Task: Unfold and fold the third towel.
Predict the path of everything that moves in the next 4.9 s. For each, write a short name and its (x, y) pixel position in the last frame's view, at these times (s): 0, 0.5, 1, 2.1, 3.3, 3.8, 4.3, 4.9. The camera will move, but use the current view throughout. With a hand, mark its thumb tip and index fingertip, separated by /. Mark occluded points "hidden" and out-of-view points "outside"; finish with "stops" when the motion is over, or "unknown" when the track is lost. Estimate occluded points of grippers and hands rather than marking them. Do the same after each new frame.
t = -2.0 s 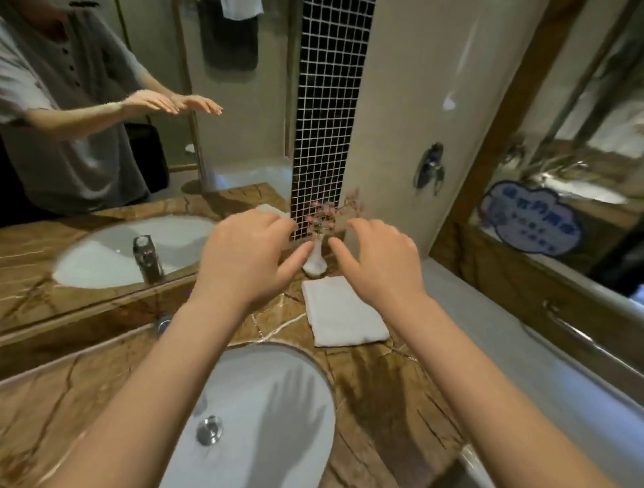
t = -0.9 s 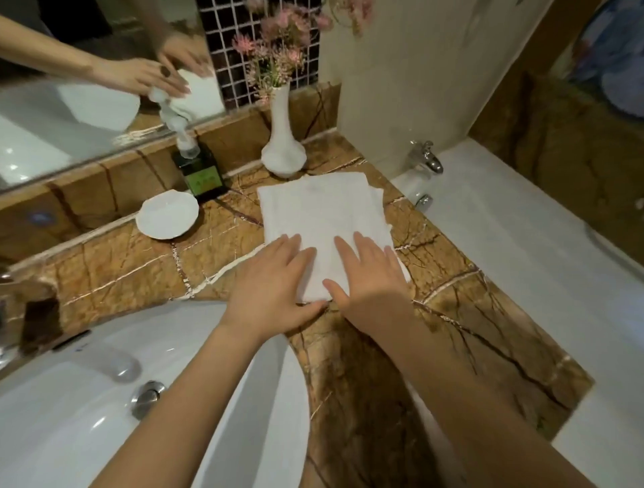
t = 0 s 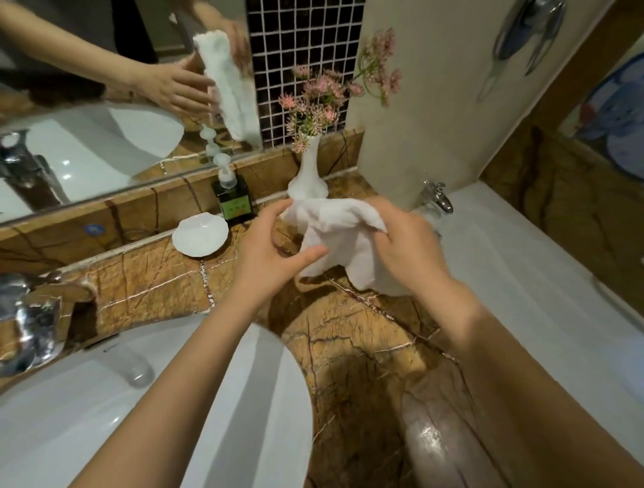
white hand towel: (342, 236) (311, 245) outside outside outside outside outside outside
left hand: (326, 245)/(299, 201) (264, 267)/(259, 240) outside outside outside outside outside outside
right hand: (375, 221)/(356, 201) (353, 207)/(350, 190) (265, 416)/(255, 417) outside outside outside outside outside

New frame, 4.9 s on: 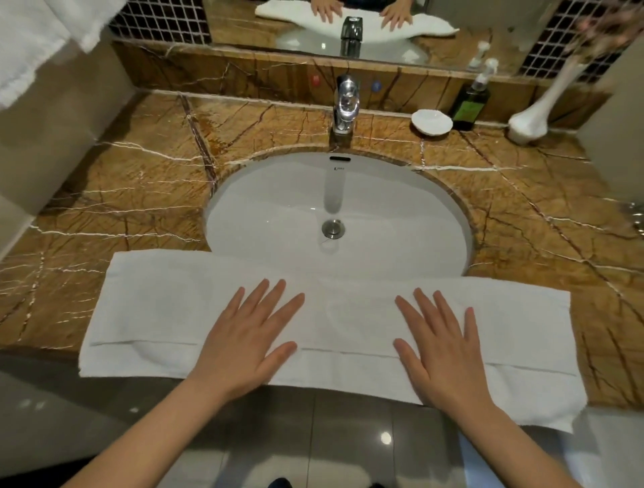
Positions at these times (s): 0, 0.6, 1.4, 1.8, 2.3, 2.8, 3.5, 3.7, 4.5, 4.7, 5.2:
white hand towel: (337, 332) (360, 317) (368, 314) (364, 317) (364, 318) (373, 317) (389, 318) (387, 318) (388, 320) (380, 320) (377, 318)
left hand: (293, 337)/(298, 295) (359, 330)/(347, 298) (429, 282)/(434, 279) (440, 338)/(437, 334) (452, 332)/(457, 322) (464, 345)/(462, 338) (473, 348)/(480, 340) (458, 353)/(477, 348) (493, 309)/(477, 317) (498, 320)/(481, 282) (484, 319)/(458, 289)
right hand: (401, 336)/(402, 301) (447, 335)/(436, 290) (539, 281)/(532, 275) (546, 336)/(539, 330) (539, 333)/(535, 326) (558, 351)/(555, 344) (559, 336)/(555, 330) (564, 362)/(563, 351) (515, 289)/(514, 262) (508, 297)/(512, 265) (542, 296)/(545, 267)

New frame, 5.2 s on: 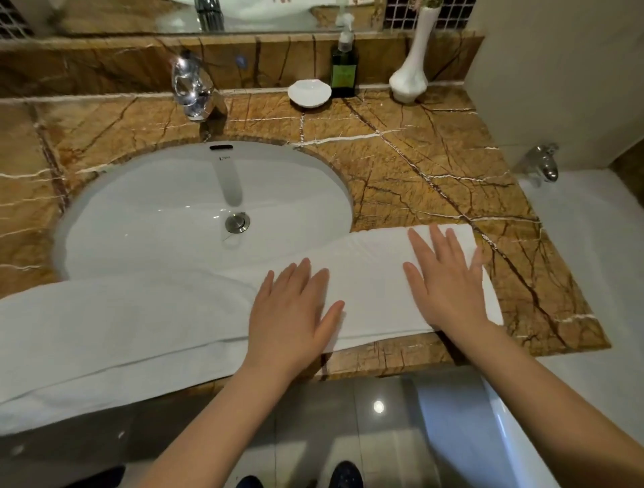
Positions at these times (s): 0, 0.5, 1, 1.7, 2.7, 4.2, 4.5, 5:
white hand towel: (236, 317) (251, 312) (245, 319) (270, 312) (277, 308) (253, 309) (250, 311) (241, 313)
left hand: (336, 299)/(323, 270) (215, 332)/(212, 326) (196, 366)/(195, 365) (259, 312)/(256, 278) (124, 369)/(132, 351) (44, 383)/(55, 378) (8, 367)/(24, 363) outside
right hand: (411, 261)/(416, 230) (284, 334)/(282, 322) (283, 356)/(281, 350) (329, 286)/(341, 252) (179, 358)/(165, 344) (179, 363)/(169, 343) (172, 356)/(155, 346) (173, 367)/(165, 355)

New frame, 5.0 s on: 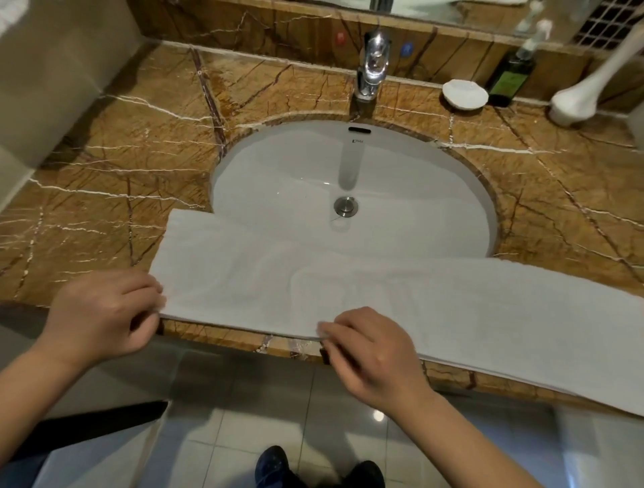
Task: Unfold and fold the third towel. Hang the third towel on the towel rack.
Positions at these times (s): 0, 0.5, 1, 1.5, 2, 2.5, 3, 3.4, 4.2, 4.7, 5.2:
white hand towel: (387, 300) (373, 308) (384, 309) (396, 314) (407, 319) (412, 324) (418, 316) (431, 315) (474, 315) (613, 227) outside
left hand: (160, 300)/(159, 306) (270, 277)/(266, 242) (341, 291)/(335, 257) (397, 322)/(388, 279) (419, 340)/(406, 304) (359, 334)/(334, 296) (397, 271)/(394, 259) (429, 273)/(409, 271) (514, 243)/(493, 245) outside unknown
right hand: (333, 335)/(326, 321) (393, 308)/(410, 272) (493, 316)/(510, 286) (493, 309)/(515, 275) (445, 320)/(451, 279) (496, 337)/(503, 298) (510, 388)/(525, 403) (454, 348)/(434, 386) (584, 367)/(563, 390) outside unknown

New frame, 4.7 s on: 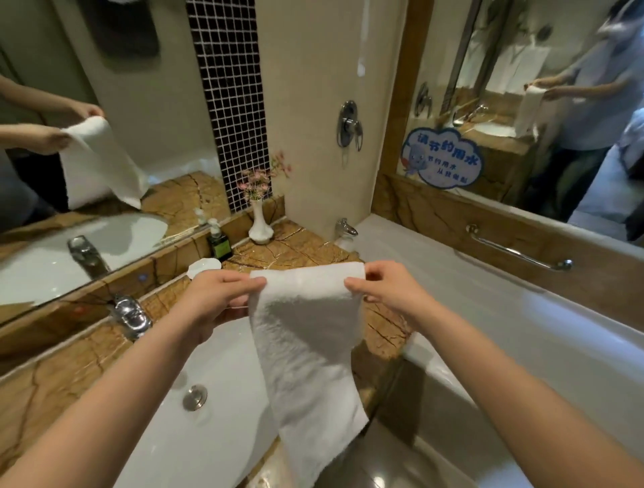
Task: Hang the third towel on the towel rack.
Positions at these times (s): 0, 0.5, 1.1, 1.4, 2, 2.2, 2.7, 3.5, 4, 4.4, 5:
white hand towel: (307, 342) (239, 266) outside hidden hidden hidden hidden hidden hidden hidden hidden
left hand: (266, 281)/(265, 285) (163, 206)/(167, 213) unknown
right hand: (341, 279)/(344, 284) (269, 204)/(269, 198) outside unknown

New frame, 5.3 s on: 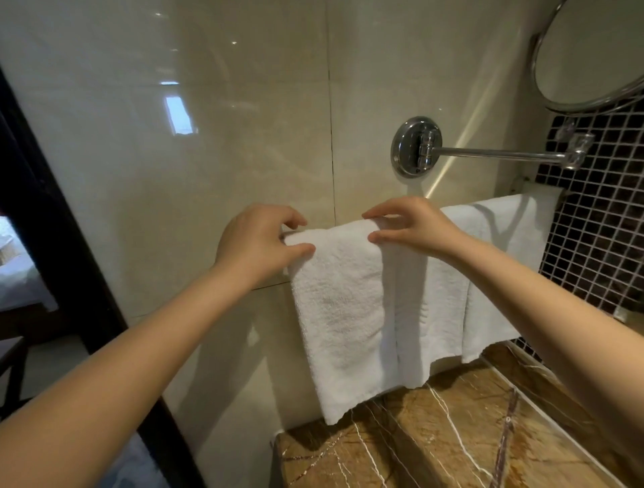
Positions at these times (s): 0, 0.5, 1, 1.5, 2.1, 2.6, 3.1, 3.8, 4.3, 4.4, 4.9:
left hand: (311, 244)/(307, 220) (304, 245)/(302, 246) (318, 287)/(313, 277) (307, 275)/(299, 292) (330, 343)/(320, 327) (334, 375)/(325, 353) (332, 376)/(318, 361) (327, 396)/(321, 383) (335, 404)/(323, 389) (336, 402)/(324, 390) (335, 412)/(326, 400)
right hand: (367, 237)/(363, 217) (364, 240)/(363, 219) (372, 280)/(369, 277) (366, 269)/(362, 276) (374, 342)/(384, 345) (373, 374)/(365, 365) (373, 365)/(370, 361) (376, 366)/(368, 354) (364, 376)/(361, 358) (363, 379)/(358, 359) (367, 393)/(368, 380)

